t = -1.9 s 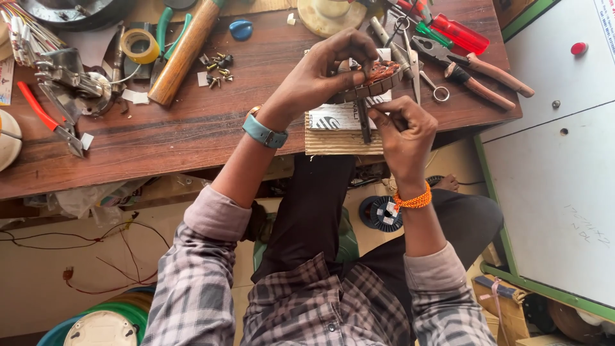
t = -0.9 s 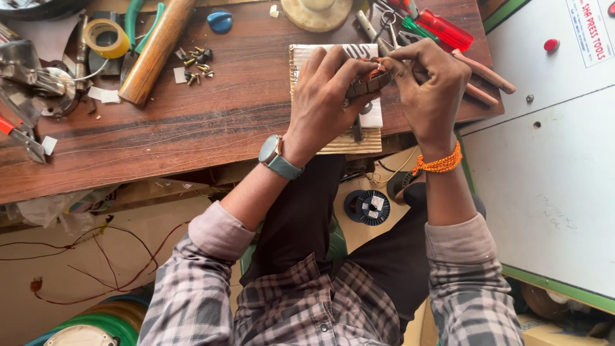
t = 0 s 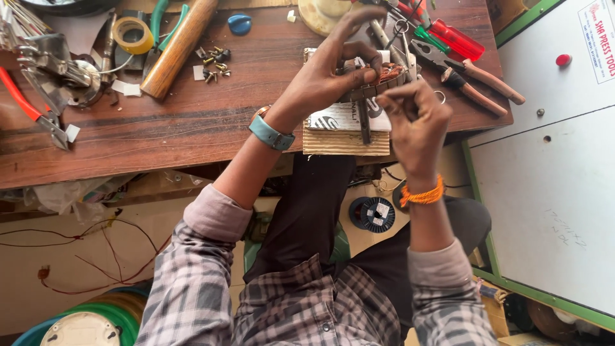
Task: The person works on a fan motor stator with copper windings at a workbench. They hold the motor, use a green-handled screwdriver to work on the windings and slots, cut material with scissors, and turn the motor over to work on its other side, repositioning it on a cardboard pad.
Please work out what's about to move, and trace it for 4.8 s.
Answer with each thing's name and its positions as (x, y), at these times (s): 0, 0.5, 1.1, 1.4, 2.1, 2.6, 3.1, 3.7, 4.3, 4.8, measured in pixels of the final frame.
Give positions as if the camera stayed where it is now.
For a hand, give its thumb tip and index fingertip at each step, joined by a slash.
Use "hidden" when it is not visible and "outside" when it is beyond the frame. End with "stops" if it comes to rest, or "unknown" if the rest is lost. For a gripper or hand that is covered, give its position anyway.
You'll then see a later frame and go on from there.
fan motor stator with copper windings: (370, 83) (376, 80) (380, 85) (374, 86) (372, 83) (389, 81) (393, 81) (374, 76) (377, 78) (378, 82)
left hand: (373, 85)/(376, 17) (376, 95)/(385, 50) (390, 99)/(394, 69) (387, 100)/(388, 60) (373, 88)/(361, 13) (394, 111)/(397, 67) (393, 95)/(398, 68) (385, 83)/(371, 24) (381, 76)/outside (366, 81)/(343, 14)
right hand: (378, 94)/(389, 97) (371, 117)/(375, 119) (415, 74)/(424, 80) (399, 59)/(408, 59) (372, 103)/(381, 102) (392, 119)/(397, 119) (427, 68)/(434, 69) (395, 48)/(401, 47) (380, 93)/(395, 91) (373, 106)/(381, 110)

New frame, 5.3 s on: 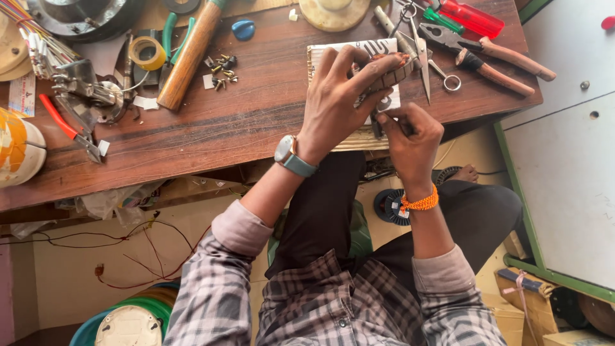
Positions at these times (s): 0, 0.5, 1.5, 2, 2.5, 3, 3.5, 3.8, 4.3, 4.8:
fan motor stator with copper windings: (381, 75) (362, 81) (354, 58) (351, 57) (359, 66) (367, 61) (358, 52) stops
white printed cardboard pad: (355, 96) (355, 96) (349, 84) (347, 79) (348, 85) (358, 79) (349, 75) stops
green-handled screwdriver: (434, 16) (434, 16) (434, 16) (446, 20) (445, 77) (485, 55) (459, 45) (451, 56) (447, 51) (447, 48)
left hand: (385, 91)/(399, 53) (356, 98)/(365, 68) (347, 102)/(348, 43) (351, 94)/(353, 46) (351, 98)/(351, 56) (373, 101)/(372, 29) (371, 92)/(356, 10) (370, 87)/(370, 44) (372, 90)/(370, 45) (372, 92)/(370, 48)
right hand: (382, 117)/(386, 118) (412, 179)/(414, 174) (444, 13)/outside outside (485, 31)/(477, 26) (475, 56)/(483, 49) (433, 54)/(459, 23) (419, 64)/(452, 31) (419, 50)/(465, 38) (426, 49)/(468, 41)

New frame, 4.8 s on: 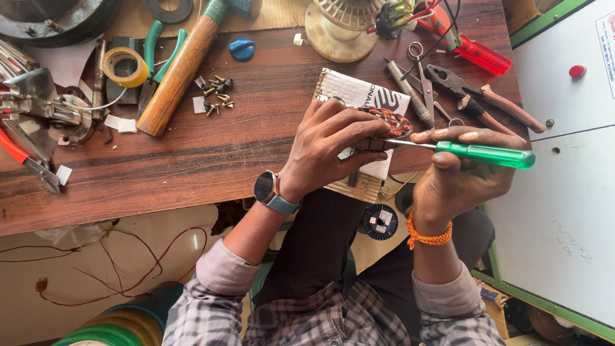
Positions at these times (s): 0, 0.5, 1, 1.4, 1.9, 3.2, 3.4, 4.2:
green-handled screwdriver: (463, 150) (452, 157) (454, 172) (455, 151) (451, 168) (459, 187) (453, 182) (432, 198)
left hand: (382, 160)/(387, 126) (381, 159)/(388, 125) (376, 158)/(399, 123) (375, 158)/(395, 127) (376, 159)/(393, 124) (381, 167)/(397, 132) (386, 166)/(399, 134) (384, 159)/(394, 130)
right hand: (444, 147)/(477, 138) (428, 156)/(458, 143) (415, 170)/(439, 154) (412, 142)/(422, 135) (412, 156)/(423, 146) (421, 173)/(437, 166) (415, 166)/(431, 161) (403, 172)/(418, 173)

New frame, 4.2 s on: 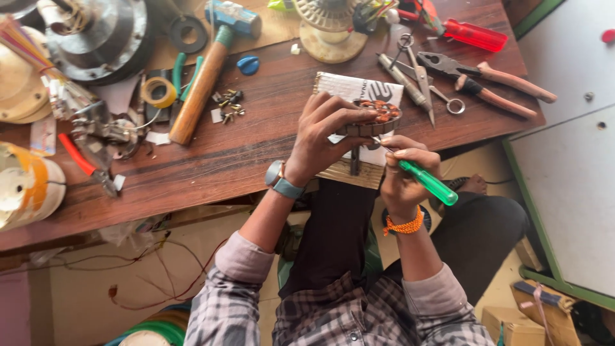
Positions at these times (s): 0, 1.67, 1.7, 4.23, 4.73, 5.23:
fan motor stator with copper windings: (365, 119) (363, 103) stops
green-handled screwdriver: (417, 172) (445, 79) stops
small white insulation paper piece: (216, 115) (216, 115) (216, 115) (201, 132) (204, 130) (218, 136)
left hand: (371, 142)/(372, 112) (206, 108)/(197, 98) (200, 110)/(191, 100) (206, 140)/(196, 123) (201, 133)/(190, 113) (221, 140)/(213, 129)
right hand: (389, 151)/(404, 151) (451, 98)/(453, 95) (450, 101)/(450, 97) unknown

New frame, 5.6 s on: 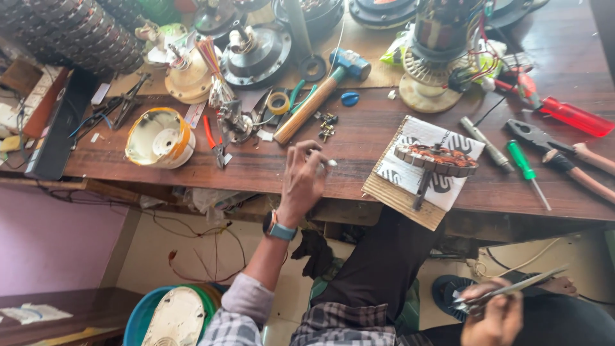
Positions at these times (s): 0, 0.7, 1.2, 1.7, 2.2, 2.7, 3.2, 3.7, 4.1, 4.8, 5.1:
steel scissors: (509, 289) (488, 300) (450, 289) (465, 307) (472, 310) (545, 332) (511, 315) (511, 312) (517, 314) (513, 314) (508, 315)
small white insulation paper piece: (332, 163) (403, 219) (452, 256) (490, 252) (514, 254) (558, 268) (539, 273) (535, 277) (537, 281) (535, 277) (532, 277)
left hand: (327, 167)/(325, 162) (436, 284)/(442, 274) (453, 253)/(458, 253) (489, 254)/(498, 252) (514, 252)/(521, 243) (547, 272)/(562, 262) (545, 266)/(539, 266) (539, 267)/(535, 267) (542, 271)/(538, 274) (539, 269)/(534, 272) (537, 268)/(532, 272)
right hand: (506, 293)/(495, 283) (481, 297)/(466, 281) (472, 307)/(437, 294) (479, 327)/(483, 314) (456, 324)/(466, 307) outside/(497, 319) (466, 343)/(468, 306) (466, 344)/(465, 305) outside/(471, 311) (467, 341)/(470, 319) (465, 339)/(466, 324)

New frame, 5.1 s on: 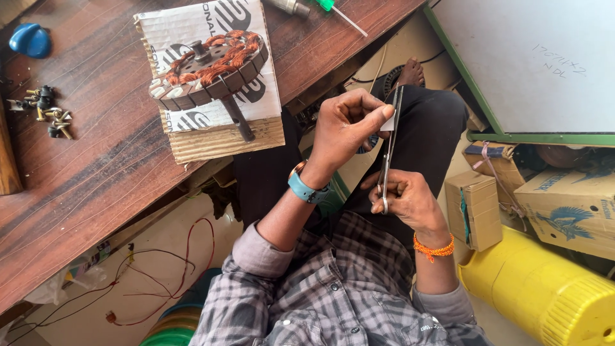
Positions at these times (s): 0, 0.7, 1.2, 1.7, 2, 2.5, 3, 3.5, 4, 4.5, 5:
steel scissors: (389, 152) (407, 157) (401, 159) (403, 158) (402, 156) (489, 150) (453, 146) (457, 142) (458, 130) (479, 149) (409, 158)
small white insulation paper piece: (388, 121) (392, 115) (400, 135) (401, 139) (400, 139) (409, 128) (427, 144) (418, 132) (408, 119) (397, 105) (403, 129)
left hand: (387, 109)/(385, 114) (388, 104)/(390, 110) (403, 123)/(397, 126) (404, 127)/(399, 132) (405, 127)/(400, 132) (409, 137)/(420, 100) (424, 151)/(441, 109) (432, 149)/(433, 140) (419, 126)/(420, 119) (395, 111)/(400, 102) (401, 125)/(401, 118)
right hand: (373, 206)/(367, 188) (384, 213)/(374, 169) (377, 219)/(367, 176) (381, 218)/(370, 180) (379, 213)/(375, 185) (435, 166)/(444, 133) (432, 119)/(446, 108) (450, 121)/(461, 113) (430, 116)/(437, 111) (416, 163)/(425, 147) (393, 211)/(382, 175)

